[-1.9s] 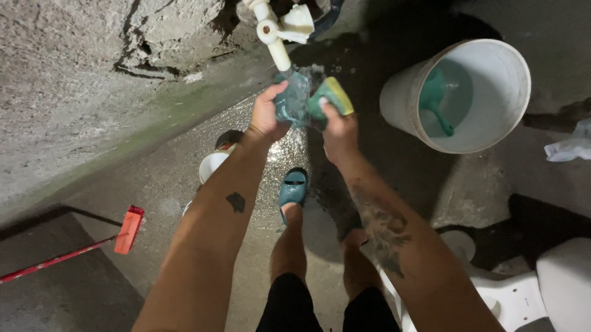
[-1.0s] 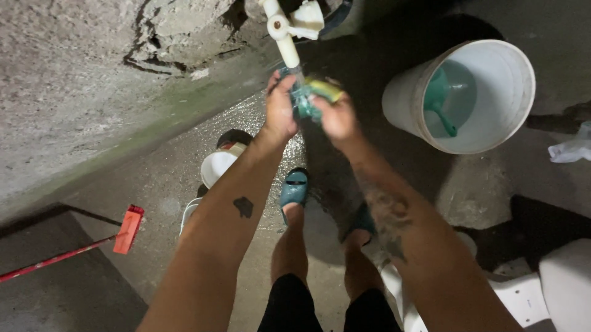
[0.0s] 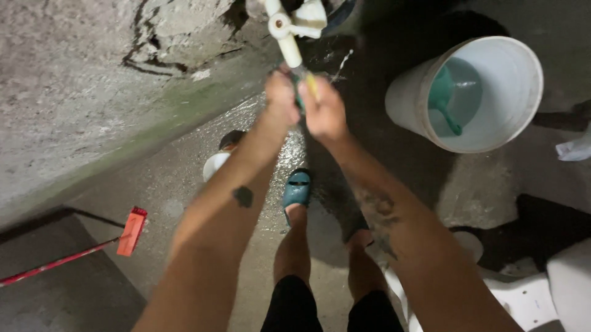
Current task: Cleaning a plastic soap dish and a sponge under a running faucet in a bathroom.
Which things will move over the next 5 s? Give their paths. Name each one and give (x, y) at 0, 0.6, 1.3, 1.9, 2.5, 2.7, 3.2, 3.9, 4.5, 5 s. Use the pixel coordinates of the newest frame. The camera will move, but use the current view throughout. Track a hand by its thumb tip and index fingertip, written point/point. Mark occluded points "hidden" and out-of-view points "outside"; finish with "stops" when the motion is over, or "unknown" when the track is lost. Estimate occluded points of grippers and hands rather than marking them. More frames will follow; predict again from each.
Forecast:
translucent blue plastic soap dish: (297, 88) (300, 91) (295, 93) (304, 78) (315, 81) (314, 79) (313, 81) (298, 91) (282, 105) (253, 155)
yellow and green sponge: (309, 90) (343, 95) (310, 104) (318, 96) (323, 106) (325, 103) (320, 106) (326, 73) (309, 94) (314, 100)
left hand: (288, 68)/(298, 63) (288, 64)/(302, 66) (287, 70)/(294, 73) (311, 68)/(293, 55) (313, 69)/(315, 56) (314, 64)/(318, 60) (313, 67)/(316, 67) (285, 68)/(291, 71) (268, 80)/(271, 88) (240, 133)/(242, 134)
right hand: (303, 87)/(301, 86) (343, 99)/(345, 84) (310, 108)/(306, 96) (315, 97)/(316, 87) (320, 89)/(314, 89) (319, 91)/(307, 90) (308, 105)/(312, 107) (313, 78)/(316, 71) (296, 104)/(298, 89) (311, 97)/(316, 84)

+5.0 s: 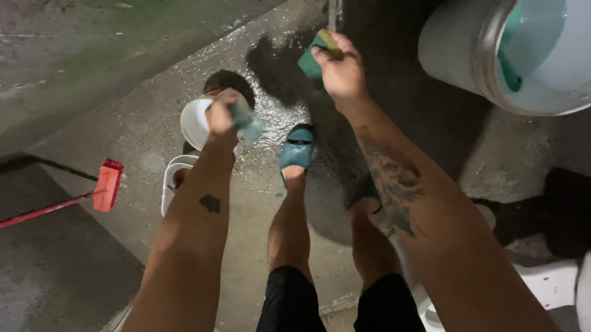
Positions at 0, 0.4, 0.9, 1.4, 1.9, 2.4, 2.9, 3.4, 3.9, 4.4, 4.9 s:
translucent blue plastic soap dish: (246, 120) (231, 167) (223, 159) (273, 214) (393, 218) outside outside (385, 90) (327, 35) outside (316, 11)
yellow and green sponge: (319, 53) (322, 70) (331, 92) (328, 143) (521, 195) outside outside hidden hidden hidden hidden
small white pail: (201, 123) (201, 123) (201, 123) (304, 150) (529, 180) outside outside outside hidden hidden hidden
left hand: (229, 93)/(232, 94) (215, 146)/(227, 151) (212, 143)/(220, 148) (275, 186)/(273, 185) (452, 186)/(438, 189) outside outside (388, 42)/(388, 55) (305, 9)/outside outside outside
right hand: (315, 50)/(321, 32) (326, 68)/(326, 50) (339, 79)/(331, 77) (326, 165)/(321, 137) (510, 256)/(507, 249) outside outside outside (467, 118)/(478, 98) outside outside

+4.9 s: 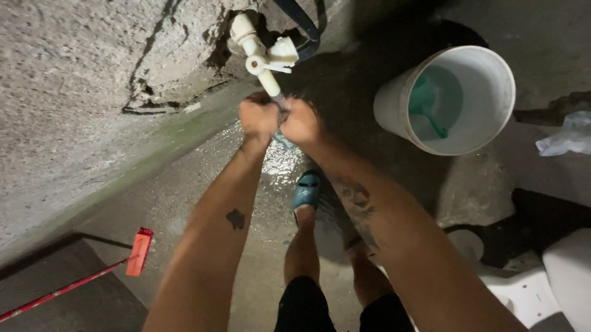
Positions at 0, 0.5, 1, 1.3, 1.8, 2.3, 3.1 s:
translucent blue plastic soap dish: (284, 127) (285, 125) (285, 119) (287, 119) (285, 109) (289, 120) (283, 119)
left hand: (278, 100)/(275, 100) (274, 101)/(274, 108) (269, 110)/(272, 102) (280, 109)/(280, 94) (280, 109)/(281, 106) (282, 108)/(285, 118) (272, 106)/(282, 112)
right hand: (285, 114)/(280, 111) (292, 115)/(285, 99) (293, 111)/(293, 109) (287, 108)/(288, 101) (288, 93)/(291, 76) (301, 80)/(294, 91) (289, 91)/(287, 92)

